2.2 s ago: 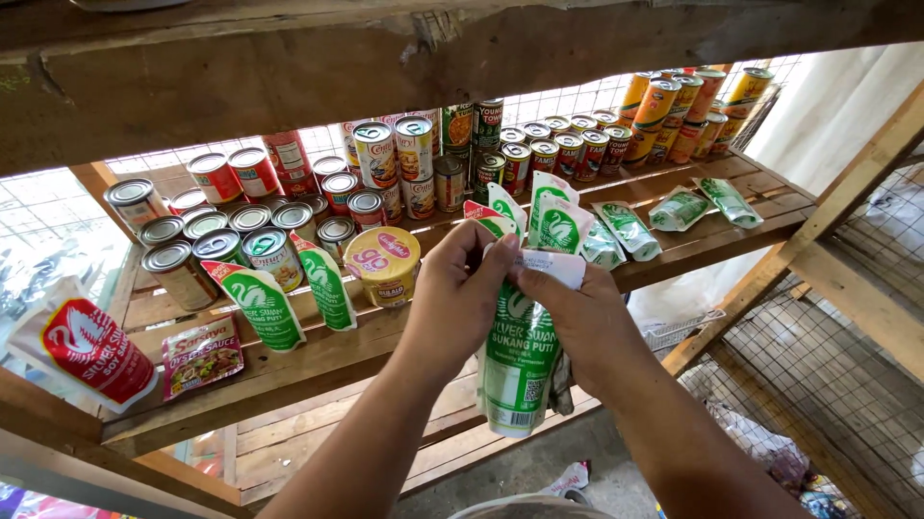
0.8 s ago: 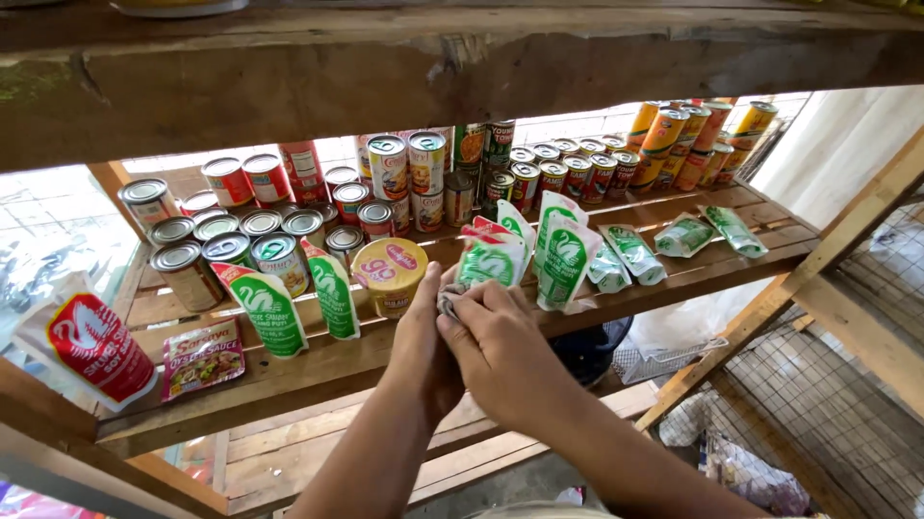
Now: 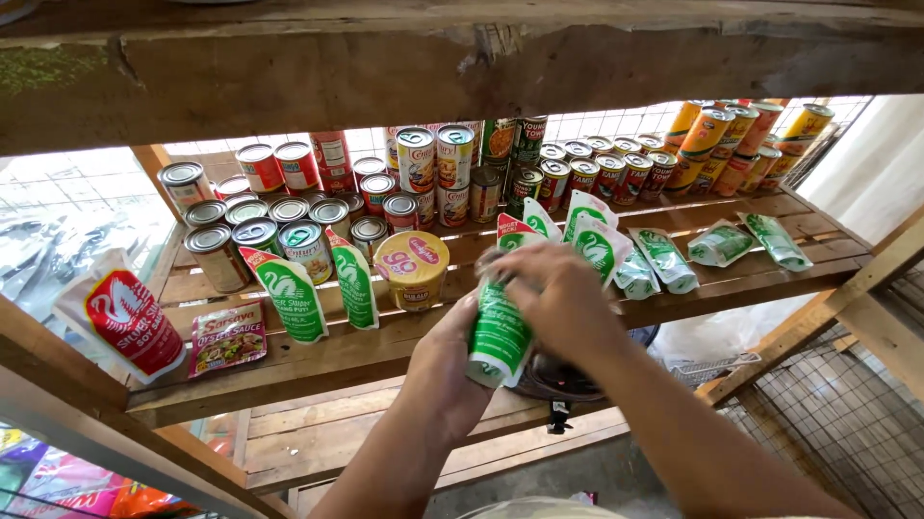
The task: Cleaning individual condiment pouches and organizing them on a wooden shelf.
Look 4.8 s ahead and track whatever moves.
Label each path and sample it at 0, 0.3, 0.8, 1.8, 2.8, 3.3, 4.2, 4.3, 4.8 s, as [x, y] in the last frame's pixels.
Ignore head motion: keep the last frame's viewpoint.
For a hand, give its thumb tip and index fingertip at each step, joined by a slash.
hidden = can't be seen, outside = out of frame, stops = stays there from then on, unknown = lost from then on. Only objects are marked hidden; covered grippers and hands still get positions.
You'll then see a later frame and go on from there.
green and white vinegar pouch: [501, 326] [501, 284] [514, 290] [471, 294] [481, 266] [468, 267] [468, 267] [468, 267] hidden
green and white vinegar pouch: [514, 232] [514, 232] [514, 232] [514, 232] [514, 232] [542, 269] [542, 344] [534, 340] [476, 328]
dirty grey cleaning rag: [494, 264] [466, 334] [482, 347] [559, 376] [595, 330] [571, 293] [624, 301] [604, 295] [556, 285]
left hand: [469, 293]/[497, 286] [442, 286]/[485, 283] [439, 285]/[497, 281] [472, 297]/[466, 280] [482, 266]/[459, 259] [506, 307]/[487, 290] [501, 317]/[499, 293] [506, 324]/[518, 307] [449, 354]/[465, 266]
right hand: [508, 287]/[493, 269] [475, 348]/[462, 330] [486, 359]/[476, 342] [536, 342]/[524, 344] [560, 251]/[573, 229] [554, 253]/[559, 234] [579, 233]/[565, 237] [571, 228]/[558, 233] [544, 239]/[533, 244]

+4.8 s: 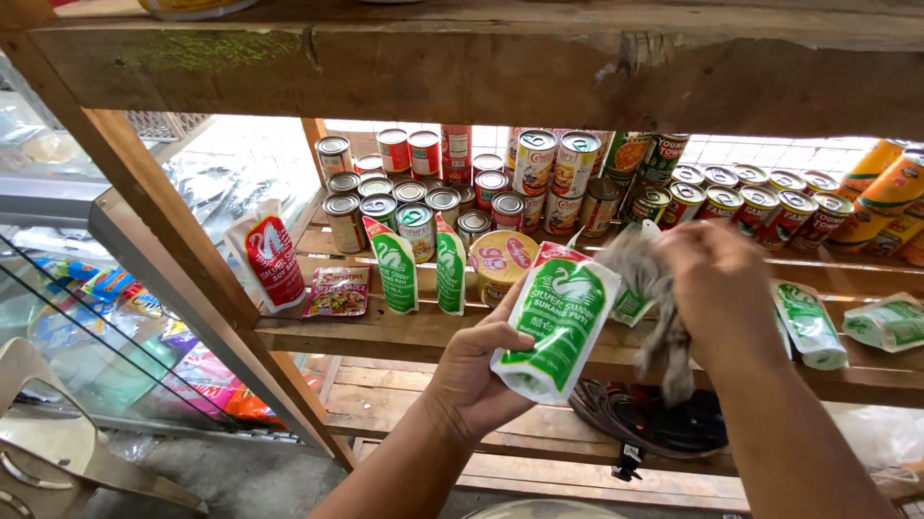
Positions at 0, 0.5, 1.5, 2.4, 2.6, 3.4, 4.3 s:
green and white vinegar pouch: [556, 320] [558, 331] [569, 299] [521, 302] [521, 323] [500, 320] [668, 332]
dirty grey cleaning rag: [653, 300] [554, 246] [630, 316] [510, 267] [524, 250] [500, 244] [690, 429]
left hand: [524, 340]/[557, 262] [536, 357]/[568, 265] [550, 317]/[559, 228] [489, 255]/[536, 249] [488, 266]/[532, 267] [470, 272]/[508, 264] [640, 333]/[690, 299]
right hand: [648, 249]/[635, 253] [560, 259]/[549, 247] [642, 234]/[577, 263] [522, 285]/[502, 282] [524, 263]/[517, 244] [515, 263]/[501, 234] [641, 335]/[625, 336]

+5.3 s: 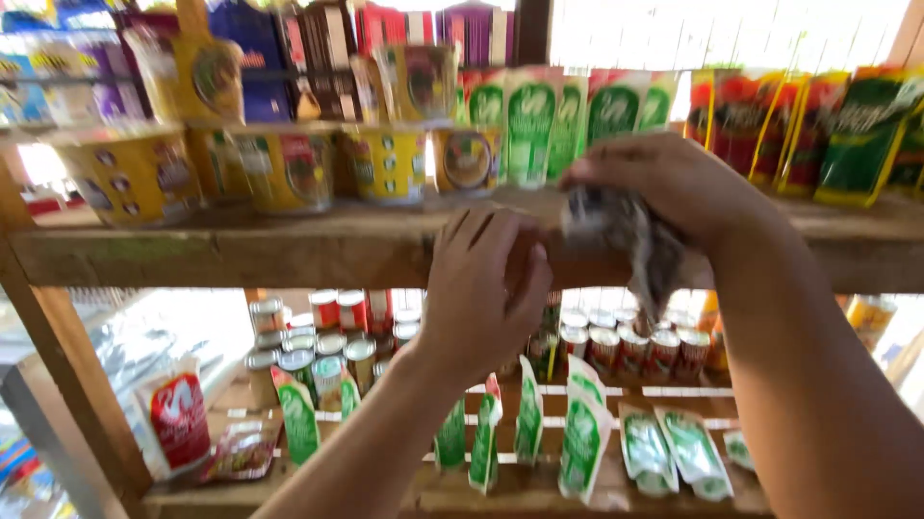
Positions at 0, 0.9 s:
dirty grey cleaning rag: [624, 242] [539, 132]
left hand: [535, 252]/[532, 230] [499, 203]/[488, 197]
right hand: [578, 178]/[564, 182] [498, 88]/[507, 76]

